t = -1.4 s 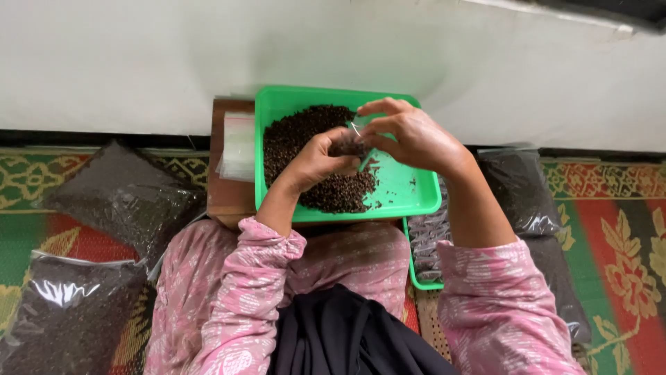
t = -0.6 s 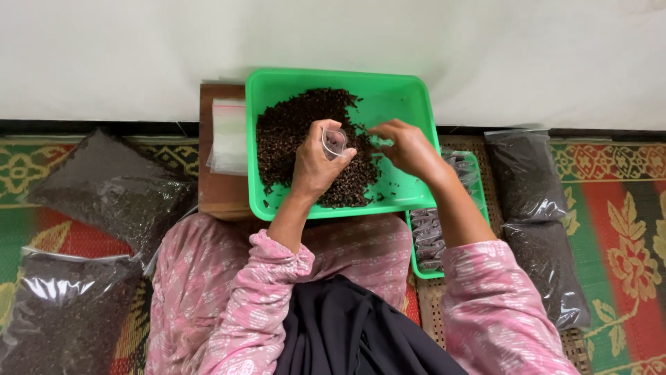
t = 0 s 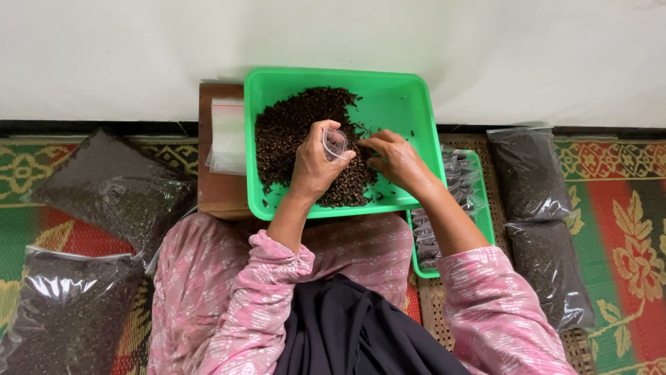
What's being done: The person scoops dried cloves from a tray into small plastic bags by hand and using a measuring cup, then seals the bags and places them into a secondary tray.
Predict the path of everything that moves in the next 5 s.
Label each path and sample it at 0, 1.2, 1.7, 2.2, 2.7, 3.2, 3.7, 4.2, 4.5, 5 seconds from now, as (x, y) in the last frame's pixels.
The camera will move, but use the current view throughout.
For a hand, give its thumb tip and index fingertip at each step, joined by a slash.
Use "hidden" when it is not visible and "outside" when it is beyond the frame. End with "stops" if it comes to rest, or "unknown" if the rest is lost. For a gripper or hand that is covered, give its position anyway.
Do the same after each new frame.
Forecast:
small clear zip bag filled with cloves: (334, 145) (334, 142) (334, 143) (333, 145) (333, 144) (336, 143) (334, 143) (343, 134) (347, 137) (355, 145)
left hand: (352, 153)/(336, 127) (353, 150)/(336, 132) (352, 147)/(335, 130) (352, 148)/(335, 131) (350, 149)/(335, 132) (353, 147)/(335, 131) (352, 151)/(332, 130) (369, 161)/(342, 114) (352, 143)/(349, 133) (349, 134)/(351, 137)
right hand: (369, 165)/(360, 145) (354, 135)/(349, 120) (395, 163)/(387, 143) (376, 171)/(365, 143) (369, 160)/(366, 148) (368, 135)/(364, 122) (349, 135)/(338, 130) (366, 129)/(366, 123) (370, 137)/(366, 132) (379, 140)/(379, 120)

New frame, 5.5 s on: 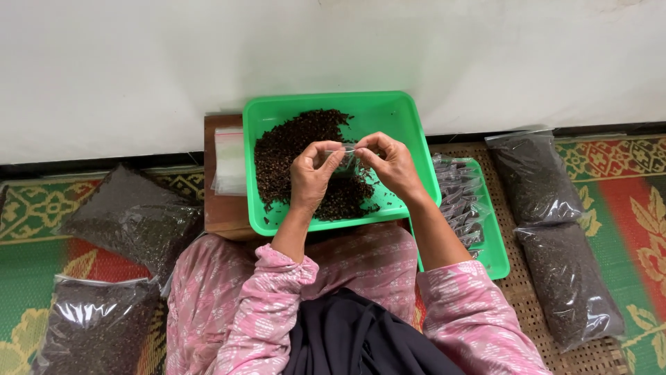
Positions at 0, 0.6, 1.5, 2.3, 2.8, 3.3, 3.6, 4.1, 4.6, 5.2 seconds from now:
small clear zip bag filled with cloves: (347, 160) (347, 164) (349, 167) (347, 166) (346, 166) (346, 167) (347, 168) (347, 167) (358, 171) (526, 220)
left hand: (342, 153)/(339, 149) (346, 153)/(344, 150) (348, 155)/(346, 154) (344, 156)/(341, 156) (342, 157)/(340, 156) (343, 156)/(342, 156) (344, 158)/(343, 157) (343, 161)/(342, 161) (354, 163)/(351, 164) (360, 210)/(353, 199)
right hand: (358, 153)/(358, 147) (363, 157)/(362, 149) (363, 159)/(362, 156) (357, 158)/(358, 155) (353, 160)/(355, 155) (353, 160)/(353, 157) (353, 159)/(353, 158) (351, 163)/(352, 161) (362, 166)/(363, 161) (535, 220)/(532, 215)

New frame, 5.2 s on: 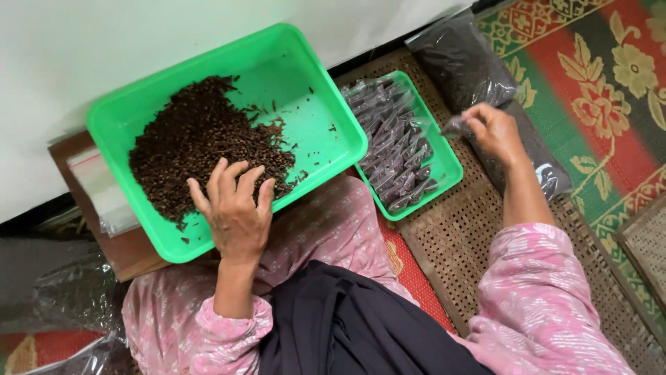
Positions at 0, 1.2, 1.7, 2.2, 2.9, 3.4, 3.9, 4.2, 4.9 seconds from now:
small clear zip bag filled with cloves: (457, 126) (426, 147) (425, 144) (421, 138) (424, 139) (420, 145) (421, 146) (420, 142) hidden
left hand: (272, 180)/(261, 171) (275, 182)/(264, 173) (277, 182)/(265, 173) (276, 187)/(266, 170) (276, 185)/(267, 170) (275, 187)/(266, 171) (275, 187)/(268, 171) (267, 180)/(267, 169) (173, 208)/(191, 200)
right hand: (465, 124)/(461, 118) (435, 152)/(443, 136) (420, 152)/(427, 147) (425, 152)/(424, 129) (427, 143)/(426, 132) (418, 154)/(414, 148) (424, 155)/(423, 151) (420, 155)/(425, 146) (377, 80)/(368, 67)

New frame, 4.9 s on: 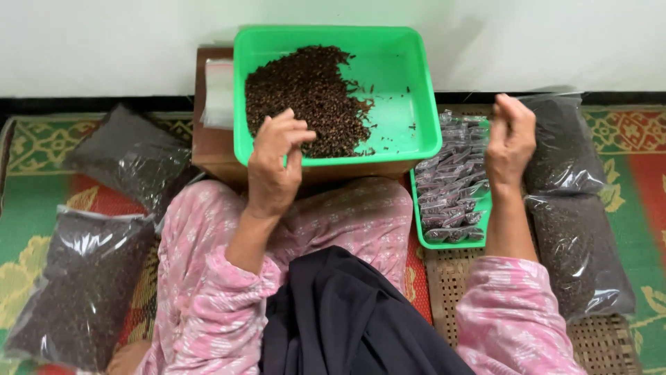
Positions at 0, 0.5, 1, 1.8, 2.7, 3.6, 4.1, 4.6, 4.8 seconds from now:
left hand: (298, 138)/(315, 136) (153, 167)/(167, 160) (168, 200)/(177, 198) (79, 256)/(89, 239) (152, 147)/(149, 130) (224, 116)/(213, 94) (229, 112)/(220, 92) (229, 108)/(214, 76) (228, 105)/(214, 75)
right hand: (497, 112)/(496, 97) (377, 125)/(364, 114) (366, 134)/(350, 127) (359, 134)/(342, 125) (295, 93)/(275, 87) (298, 135)/(288, 142) (346, 135)/(338, 143) (322, 132)/(304, 132) (307, 133)/(288, 136)

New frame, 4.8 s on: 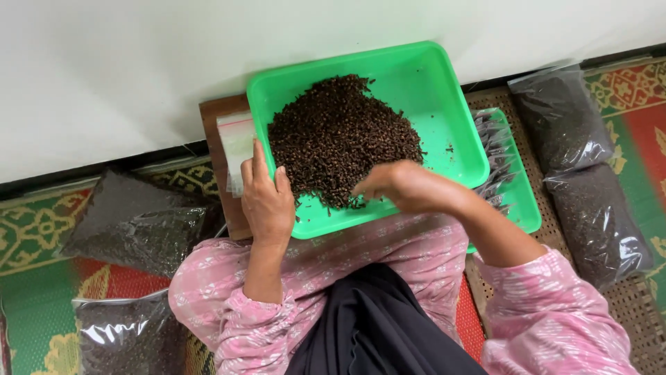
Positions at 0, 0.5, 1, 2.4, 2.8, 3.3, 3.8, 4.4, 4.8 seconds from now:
pile of dried cloves: (340, 139) (341, 134) (343, 129) (345, 125) (344, 124) stops
right hand: (378, 187)/(354, 192) (341, 205)/(321, 213) (297, 220)/(301, 216) (310, 175)/(311, 178) (318, 189)/(302, 186) (364, 183)/(347, 188) (405, 154)/(385, 155) (453, 123)/(443, 133) (453, 136)/(445, 138)

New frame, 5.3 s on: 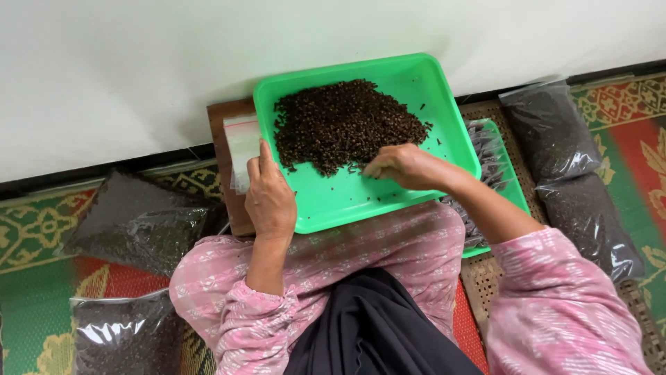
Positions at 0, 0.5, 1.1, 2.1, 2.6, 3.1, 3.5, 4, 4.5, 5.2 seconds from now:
small empty clear zip bag: hidden hidden (242, 145) (259, 145) (253, 131) (357, 115) (360, 127) (366, 124) (368, 128) (367, 131)
left hand: (273, 166)/(262, 141) (273, 165)/(260, 139) (273, 164)/(262, 138) (247, 130)/(231, 123) (221, 116)/(224, 114) (343, 96)/(347, 98) (352, 107)/(352, 107) (354, 101)/(352, 109) (357, 106)/(355, 96) (363, 110)/(362, 113)
right hand: (381, 174)/(372, 178) (353, 166)/(335, 170) (311, 157)/(301, 154) (374, 118)/(364, 112) (371, 117)/(362, 112) (387, 94)/(378, 84) (369, 111)/(362, 105) (375, 106)/(372, 100) (373, 110)/(379, 109) (365, 117)/(370, 114)

